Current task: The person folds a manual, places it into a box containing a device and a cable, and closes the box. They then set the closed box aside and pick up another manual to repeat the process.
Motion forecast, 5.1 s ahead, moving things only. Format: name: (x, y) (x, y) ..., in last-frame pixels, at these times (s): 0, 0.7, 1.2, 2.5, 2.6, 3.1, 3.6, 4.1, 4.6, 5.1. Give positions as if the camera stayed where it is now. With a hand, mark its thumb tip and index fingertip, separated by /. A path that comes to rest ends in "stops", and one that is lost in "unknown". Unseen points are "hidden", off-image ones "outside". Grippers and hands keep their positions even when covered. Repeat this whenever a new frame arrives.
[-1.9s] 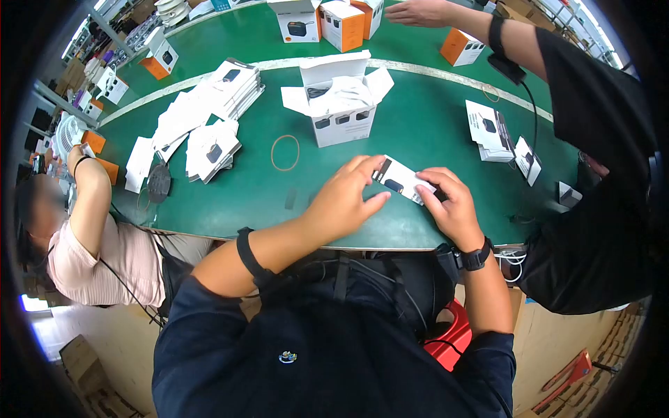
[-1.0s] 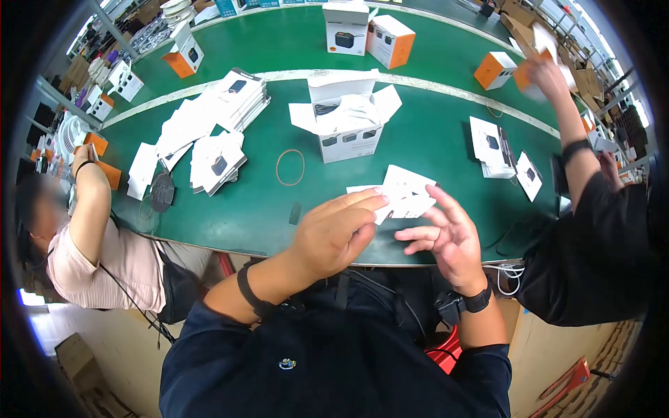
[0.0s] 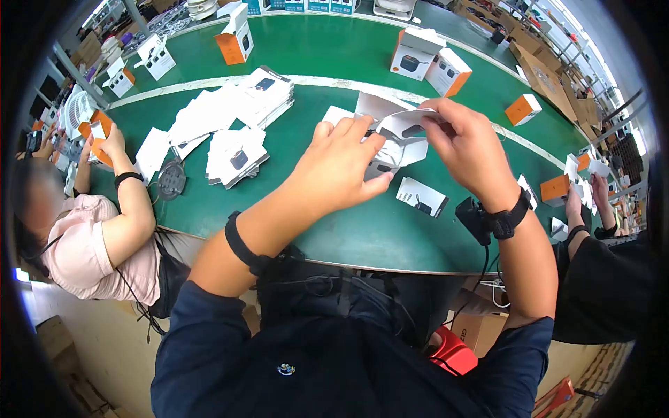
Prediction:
white and orange product box: (385, 146) (385, 149) (385, 151) (377, 155) (374, 158) (377, 176) (380, 176) (390, 173) (400, 70) (449, 56)
white and orange product box: (234, 41) (234, 41) (234, 41) (234, 41) (234, 41) (234, 41) (234, 41) (234, 41) (234, 41) (475, 63)
white paper manual: (408, 123) (399, 128) (390, 122) hidden hidden hidden hidden hidden hidden hidden
white paper manual: (421, 196) (421, 196) (421, 196) (421, 196) (421, 196) (421, 196) (416, 199) (410, 201) (404, 203) (413, 193)
left hand: (386, 174)/(375, 138) (387, 172)/(373, 143) (387, 175)/(376, 145) (372, 171)/(372, 141) (322, 119)/(331, 90) (367, 176)/(380, 149) (362, 190)/(388, 176) (366, 186)/(392, 167) (379, 71)/(378, 44) (434, 62)/(439, 50)
right hand: (427, 124)/(425, 112) (419, 140)/(419, 129) (420, 129)/(417, 119) (401, 160)/(398, 145) (427, 158)/(422, 139) (390, 169)/(393, 145) (392, 198)/(388, 186) (388, 192)/(388, 178) (417, 225)/(428, 187) (432, 210)/(432, 204)

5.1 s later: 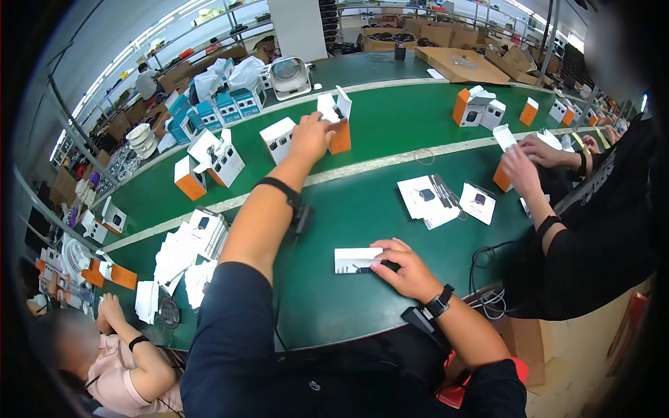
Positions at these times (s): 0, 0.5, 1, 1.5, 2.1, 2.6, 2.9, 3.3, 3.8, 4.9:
white and orange product box: (337, 130) (341, 212) (312, 284) (306, 282) (291, 287) (268, 294) (264, 294) (294, 287) (288, 299) (286, 150)
white paper manual: (360, 260) (375, 250) (358, 267) (299, 266) (286, 274) (275, 280) hidden hidden hidden hidden
left hand: (331, 133)/(331, 119) (330, 198)/(327, 193) (326, 270)/(318, 253) (324, 276)/(324, 254) (322, 281)/(323, 265) (319, 286)/(321, 269) (304, 284)/(309, 264) (311, 264)/(320, 246) (317, 291)/(323, 272) (280, 147)/(275, 129)
right hand: (372, 272)/(372, 266) (387, 251)/(392, 224) (400, 252)/(400, 237) (351, 247)/(346, 234) (344, 254)/(341, 249) (333, 266)/(325, 256) (344, 270)/(335, 249) (342, 268)/(339, 244) (347, 294)/(336, 272) (417, 214)/(426, 206)

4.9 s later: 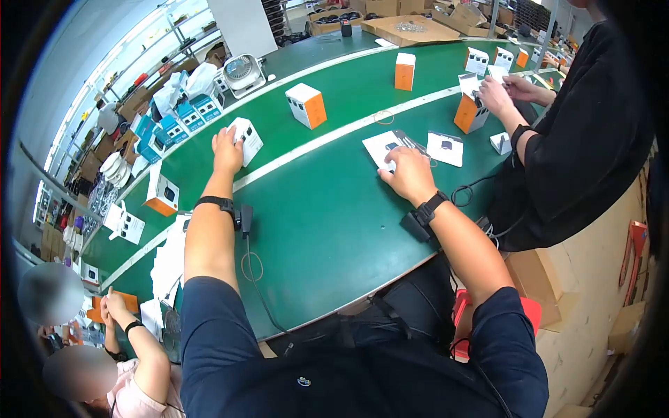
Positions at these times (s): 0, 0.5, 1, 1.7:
white paper manual: (383, 149) (388, 135) (317, 216) (326, 240)
left hand: (241, 140)/(233, 124) (296, 195)/(298, 182) (310, 222)/(320, 218) (309, 244)/(328, 234)
right hand: (383, 173)/(390, 163) (407, 144)/(406, 144) (339, 208)/(336, 204) (335, 232)/(334, 228)

